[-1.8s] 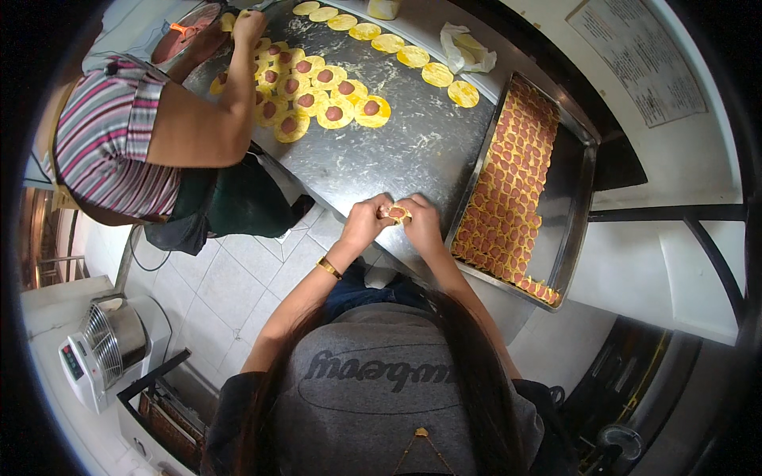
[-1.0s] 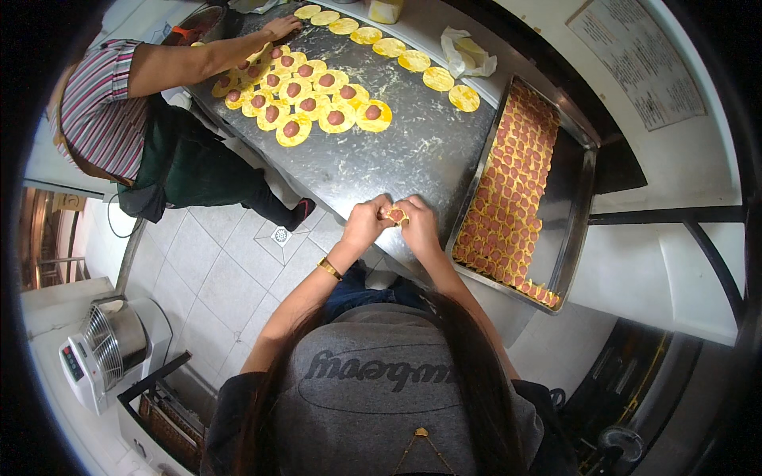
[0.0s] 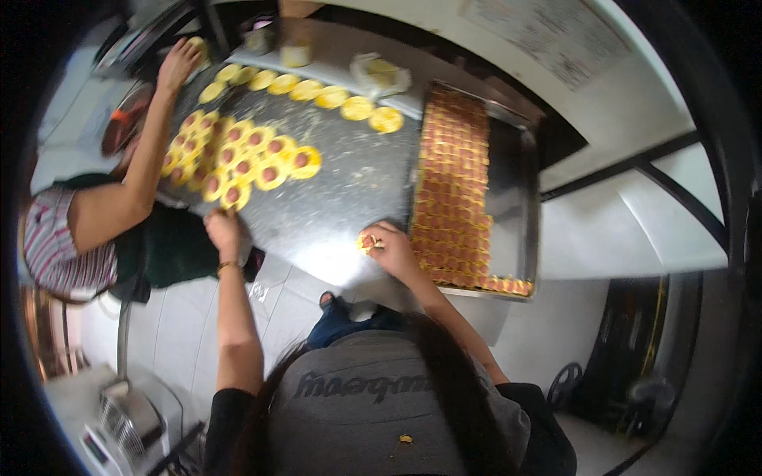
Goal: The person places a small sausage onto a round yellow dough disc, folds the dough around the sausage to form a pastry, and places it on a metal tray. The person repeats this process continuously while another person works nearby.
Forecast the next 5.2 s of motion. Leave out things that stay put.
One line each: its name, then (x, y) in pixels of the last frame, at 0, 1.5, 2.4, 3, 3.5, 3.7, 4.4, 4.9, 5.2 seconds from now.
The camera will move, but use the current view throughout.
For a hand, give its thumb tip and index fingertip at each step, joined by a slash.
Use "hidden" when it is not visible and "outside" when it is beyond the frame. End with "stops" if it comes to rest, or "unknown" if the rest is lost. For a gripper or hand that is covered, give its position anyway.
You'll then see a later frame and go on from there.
yellow dough disc with sausage: (368, 243) (484, 211) hidden hidden hidden hidden hidden hidden hidden
yellow dough disc with sausage: (235, 195) (273, 219) (332, 231) (330, 242) (333, 241) (337, 246) (341, 259) stops
left hand: (231, 206)/(223, 212) (252, 227)/(260, 220) (323, 234)/(329, 221) (328, 249)/(326, 241) (332, 251)/(329, 239) (338, 253)/(333, 248) (353, 266)/(346, 252) (354, 263)/(344, 254) (355, 260)/(345, 250)
right hand: (369, 247)/(363, 234) (489, 216)/(484, 205) (358, 227)/(354, 221) (349, 243)/(346, 232) (355, 249)/(353, 233) (351, 252)/(350, 235) (363, 252)/(353, 244) stops

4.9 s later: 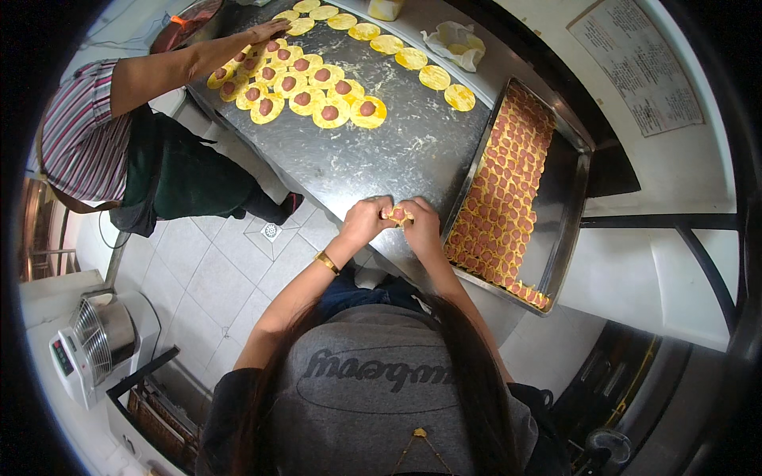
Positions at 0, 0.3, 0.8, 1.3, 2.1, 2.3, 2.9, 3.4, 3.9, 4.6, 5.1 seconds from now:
yellow dough disc with sausage: (396, 214) (397, 214) (398, 214) (398, 210) (404, 215) (443, 218) (529, 206) (527, 204) (532, 203) hidden hidden
yellow dough disc with sausage: (267, 107) (267, 107) (267, 107) (267, 107) (267, 107) (271, 111) (307, 158) (352, 197) (378, 191) (413, 166) (383, 189)
left hand: (394, 224)/(386, 212) (395, 221)/(388, 209) (396, 221)/(389, 209) (395, 217)/(386, 206) (273, 120)/(260, 123) (241, 123)/(238, 126) (272, 163)/(283, 156) (307, 195)/(320, 191) (331, 181)/(345, 179) (384, 161)/(397, 158) (365, 191)/(372, 179)
right hand: (406, 218)/(400, 204) (407, 216)/(401, 203) (403, 214)/(399, 200) (408, 217)/(402, 199) (409, 220)/(401, 208) (438, 219)/(442, 204) (529, 210)/(533, 200) (527, 210)/(526, 198) (533, 203)/(530, 199) (448, 172)/(444, 163) (398, 198)/(397, 186)

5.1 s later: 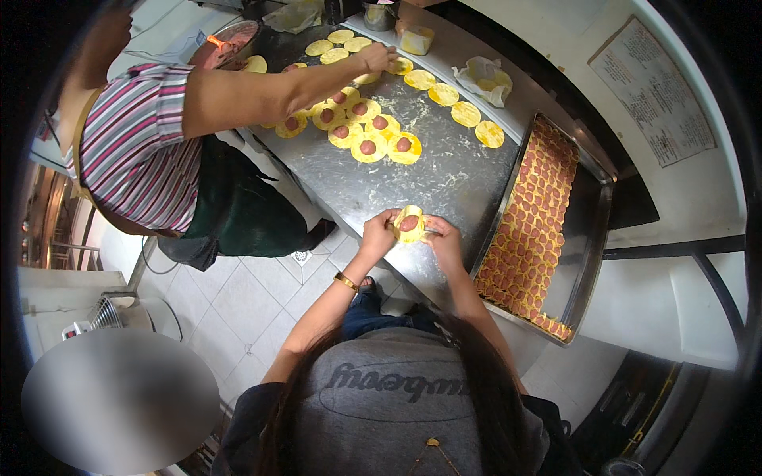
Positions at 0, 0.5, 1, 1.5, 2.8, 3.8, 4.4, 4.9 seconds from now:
yellow dough disc with sausage: (410, 224) (415, 219) (423, 235) (425, 244) (430, 239) (432, 232) (458, 241) (579, 243)
yellow dough disc with sausage: (368, 148) (368, 148) (368, 148) (368, 148) (368, 148) (368, 148) (368, 148) (348, 161)
left hand: (392, 222)/(399, 211) (405, 229)/(402, 220) (409, 240)/(405, 235) (410, 250)/(406, 234) (421, 245)/(416, 230) (423, 241)/(419, 230) (352, 160)/(343, 159) (326, 159)/(334, 157)
right hand: (422, 230)/(422, 218) (421, 231)/(422, 216) (420, 244)/(422, 226) (431, 246)/(425, 228) (430, 241)/(427, 227) (434, 241)/(431, 223) (447, 247)/(448, 233) (567, 245)/(575, 234)

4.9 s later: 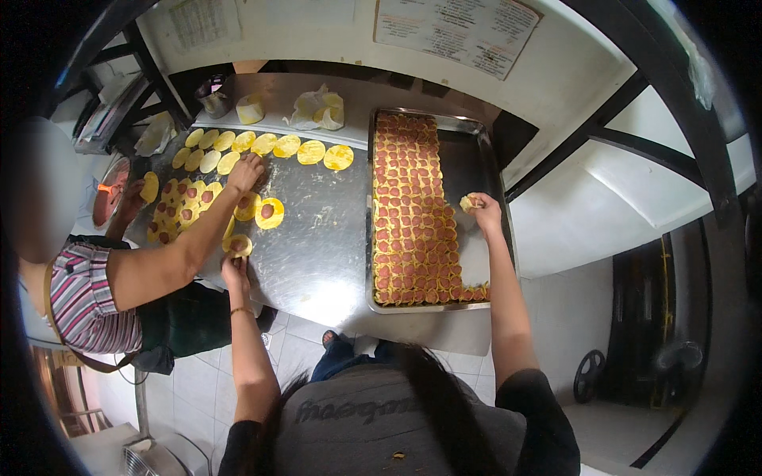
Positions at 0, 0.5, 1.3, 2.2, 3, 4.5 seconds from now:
yellow dough disc with sausage: (470, 203) (449, 203) (450, 205) (456, 204) hidden hidden
yellow dough disc with sausage: (238, 246) (265, 289) (283, 289) (303, 278) (315, 272) (316, 282)
left hand: (227, 252)/(233, 247) (247, 300)/(253, 291) (263, 294)/(271, 289) (285, 282)/(292, 275) (305, 279)/(308, 270) (321, 288)/(308, 278)
right hand: (467, 211)/(469, 197) (452, 206)/(447, 196) (450, 207)/(445, 201) (464, 201)/(454, 194) (329, 264)/(324, 259) (330, 278)/(319, 270)

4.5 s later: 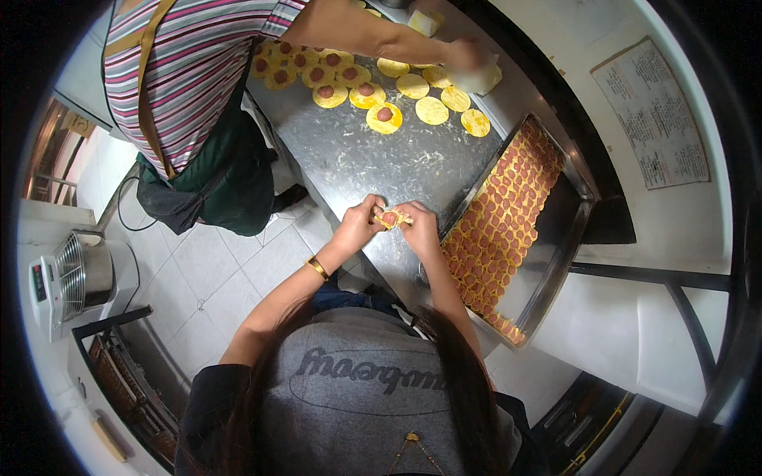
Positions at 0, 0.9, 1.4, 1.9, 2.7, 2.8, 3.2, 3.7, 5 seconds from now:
yellow dough disc with sausage: (391, 218) (396, 221) (396, 219) (399, 218) (442, 229) (486, 237) (540, 231) (527, 221) hidden
yellow dough disc with sausage: (329, 94) (329, 94) (329, 94) (329, 94) (329, 94) (325, 93) (316, 141) (333, 192) (381, 208)
left hand: (388, 224)/(382, 207) (394, 230)/(383, 218) (395, 227)/(386, 214) (392, 223)/(388, 212) (320, 103)/(311, 106) (309, 100)/(305, 102) (293, 141)/(303, 136) (305, 192)/(316, 186) (357, 205)/(369, 193)
right hand: (401, 221)/(397, 208) (404, 223)/(399, 210) (405, 225)/(400, 209) (404, 222)/(402, 204) (445, 235)/(451, 223) (483, 238)/(492, 227) (541, 229)/(543, 224) (531, 221)/(529, 211) (386, 214)/(390, 205)

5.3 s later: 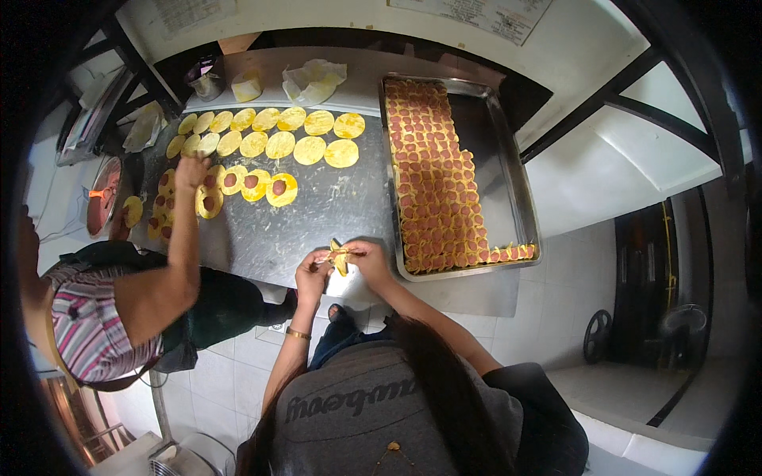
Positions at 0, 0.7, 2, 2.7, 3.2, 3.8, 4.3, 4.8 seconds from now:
yellow dough disc with sausage: (339, 256) (341, 257) (346, 260) (343, 262) (355, 258) (472, 139) (462, 146) hidden
yellow dough disc with sausage: (281, 188) (281, 188) (281, 188) (281, 188) (281, 188) (313, 230) (345, 256) (343, 258)
left hand: (330, 262)/(328, 252) (339, 267)/(333, 262) (351, 268)/(340, 261) (347, 269)/(335, 265) (316, 260)/(312, 255) (317, 245)/(309, 249) (343, 277)/(335, 273) (331, 269)/(330, 265)
right hand: (344, 258)/(341, 247) (353, 264)/(348, 248) (359, 256)/(347, 247) (357, 258)/(342, 251) (360, 260)/(348, 251) (468, 144)/(467, 132) (461, 145)/(453, 139) (468, 152)/(467, 139)

